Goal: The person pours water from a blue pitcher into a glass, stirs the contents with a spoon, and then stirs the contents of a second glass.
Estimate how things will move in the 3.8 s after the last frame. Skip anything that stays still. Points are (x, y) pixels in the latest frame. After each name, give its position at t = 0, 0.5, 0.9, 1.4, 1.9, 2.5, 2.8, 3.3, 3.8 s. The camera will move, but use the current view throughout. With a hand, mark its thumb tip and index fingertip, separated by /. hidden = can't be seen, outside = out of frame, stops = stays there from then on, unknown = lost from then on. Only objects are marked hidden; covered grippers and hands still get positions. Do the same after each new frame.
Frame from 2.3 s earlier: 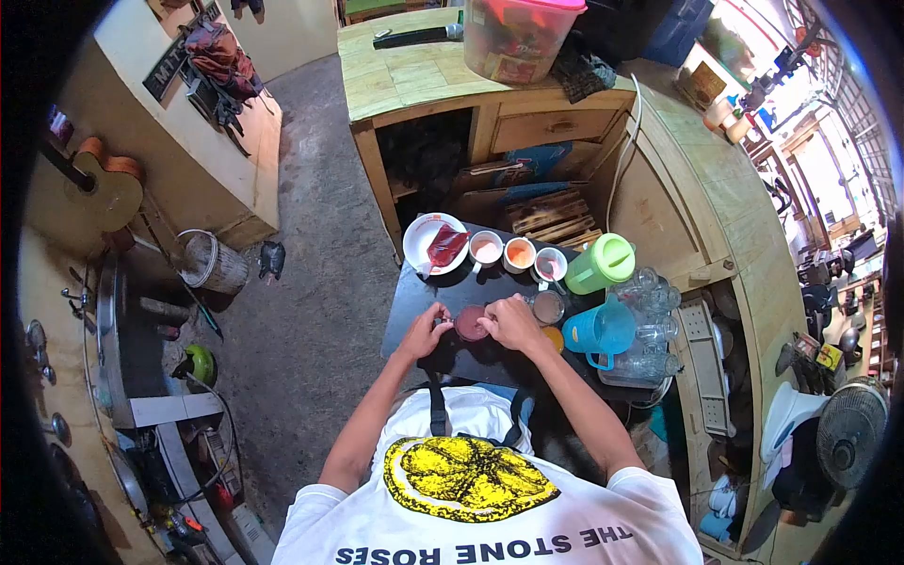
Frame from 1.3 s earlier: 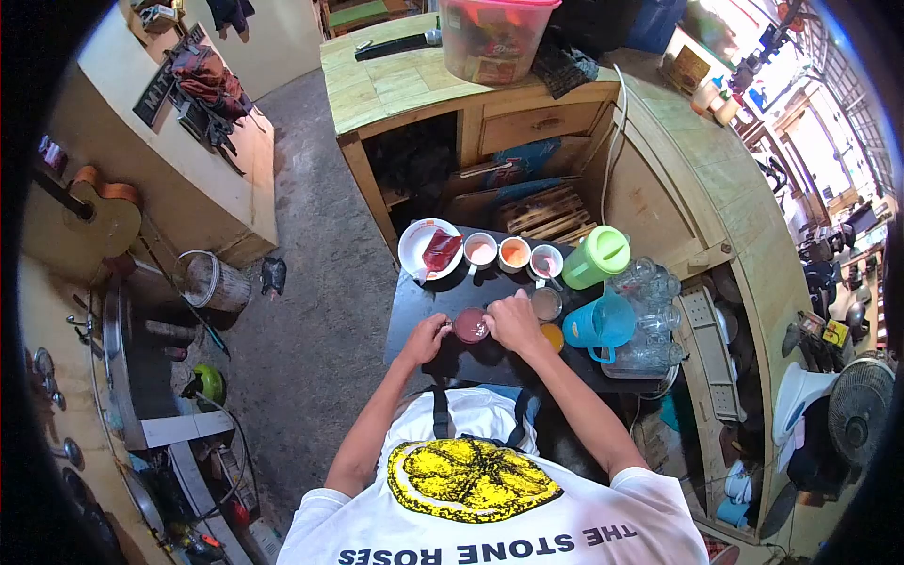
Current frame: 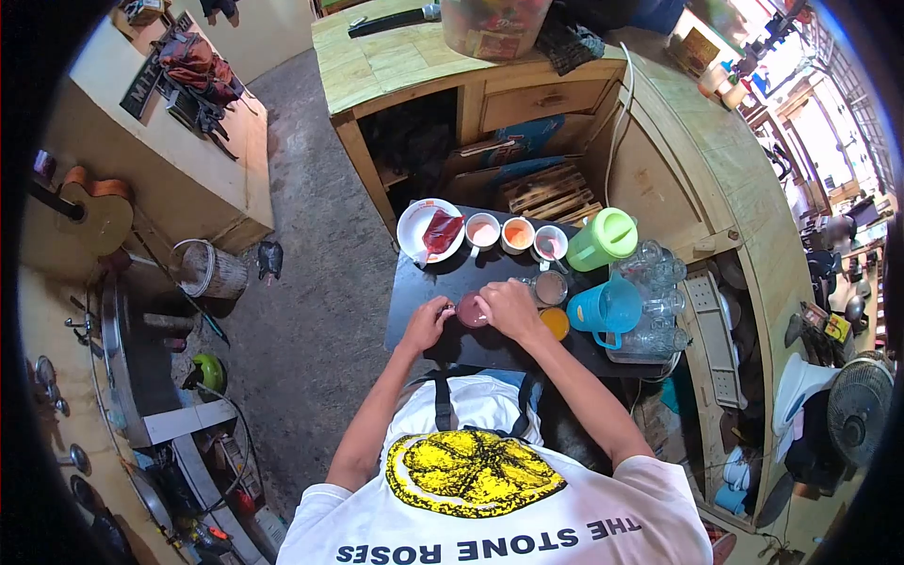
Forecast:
right hand: (477, 304)/(486, 301) (489, 305)/(498, 305) (489, 305)/(496, 305) (488, 301)/(496, 302) (485, 310)/(497, 313) (492, 305)/(504, 305) (488, 300)/(497, 299) (490, 314)/(499, 316) (491, 298)/(500, 298)

